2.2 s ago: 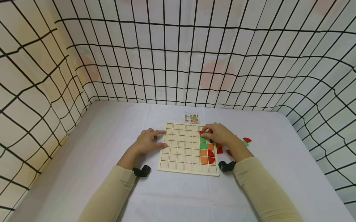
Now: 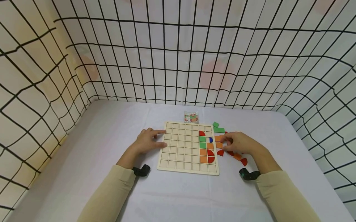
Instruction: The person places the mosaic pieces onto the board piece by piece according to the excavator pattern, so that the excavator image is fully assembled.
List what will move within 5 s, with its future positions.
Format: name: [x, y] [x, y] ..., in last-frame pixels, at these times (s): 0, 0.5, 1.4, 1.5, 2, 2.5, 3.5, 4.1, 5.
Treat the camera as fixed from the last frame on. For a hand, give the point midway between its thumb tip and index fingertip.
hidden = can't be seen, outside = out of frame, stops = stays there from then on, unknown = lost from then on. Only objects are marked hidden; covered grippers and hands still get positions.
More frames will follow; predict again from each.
orange square tile: [219, 145] [219, 145] [219, 146] [219, 146] [218, 142] [201, 134] [196, 133] stops
right hand: [224, 146] [225, 145] [223, 147] [222, 147] [222, 143] [205, 136] [199, 132] [221, 134] [223, 152]

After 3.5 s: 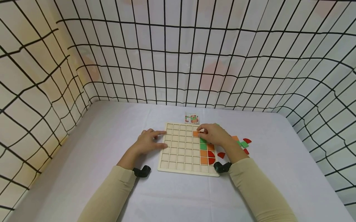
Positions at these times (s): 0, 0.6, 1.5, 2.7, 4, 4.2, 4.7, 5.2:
red quarter-circle tile: [221, 155] [221, 155] [221, 152] [201, 141] [196, 140] stops
right hand: [200, 133] [222, 136] [224, 153] [204, 142] [217, 133] [223, 133] [232, 138] [236, 141]

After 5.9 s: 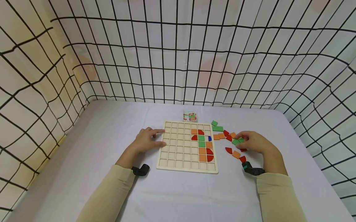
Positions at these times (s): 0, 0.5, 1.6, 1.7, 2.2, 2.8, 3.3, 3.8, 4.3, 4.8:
green square tile: [235, 142] [235, 141] [196, 144] stops
orange square tile: [233, 135] [233, 135] [233, 135] [233, 135] [233, 135] [233, 135] [233, 135] [232, 135] [232, 135] [218, 137]
right hand: [237, 142] [238, 143] [200, 146] [199, 146] [197, 145] [220, 133] [237, 135] [236, 136] [235, 137] [222, 138]

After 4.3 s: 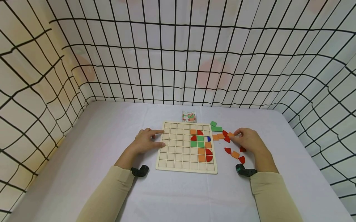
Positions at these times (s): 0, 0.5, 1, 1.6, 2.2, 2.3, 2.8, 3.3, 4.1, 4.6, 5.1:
orange square tile: [231, 135] [217, 137] [199, 148] [194, 151] stops
orange square tile: [221, 136] [221, 136] [221, 136] [221, 136] [221, 136] [221, 136] [221, 137] [222, 137] [209, 142] [195, 156] [194, 158]
right hand: [234, 137] [221, 138] [204, 150] [198, 153] [211, 139] [216, 137] [222, 137] [225, 139] [210, 143] [199, 157] [198, 159]

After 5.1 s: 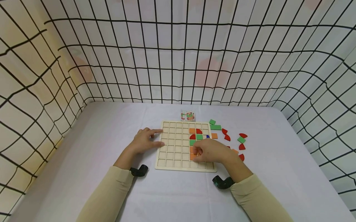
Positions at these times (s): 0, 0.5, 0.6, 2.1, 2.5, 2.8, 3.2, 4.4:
red quarter-circle tile: [224, 131] [224, 131] [224, 131] [221, 133] [219, 132] [207, 131] [195, 132] [186, 131]
right hand: [197, 158] [201, 151] [204, 147] [224, 135] [222, 134] [211, 133] [199, 132] [188, 131]

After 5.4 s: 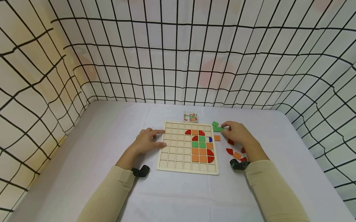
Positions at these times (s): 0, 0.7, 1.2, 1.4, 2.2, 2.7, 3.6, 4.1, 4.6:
green square tile: [221, 129] [222, 129] [203, 132] [194, 134] [188, 138] stops
green square tile: [216, 129] [216, 129] [216, 129] [216, 129] [216, 129] [216, 129] [216, 129] [215, 130] [198, 141]
right hand: [223, 129] [224, 131] [205, 133] [197, 135] [192, 136] [211, 128] [220, 130] [217, 131] [201, 142]

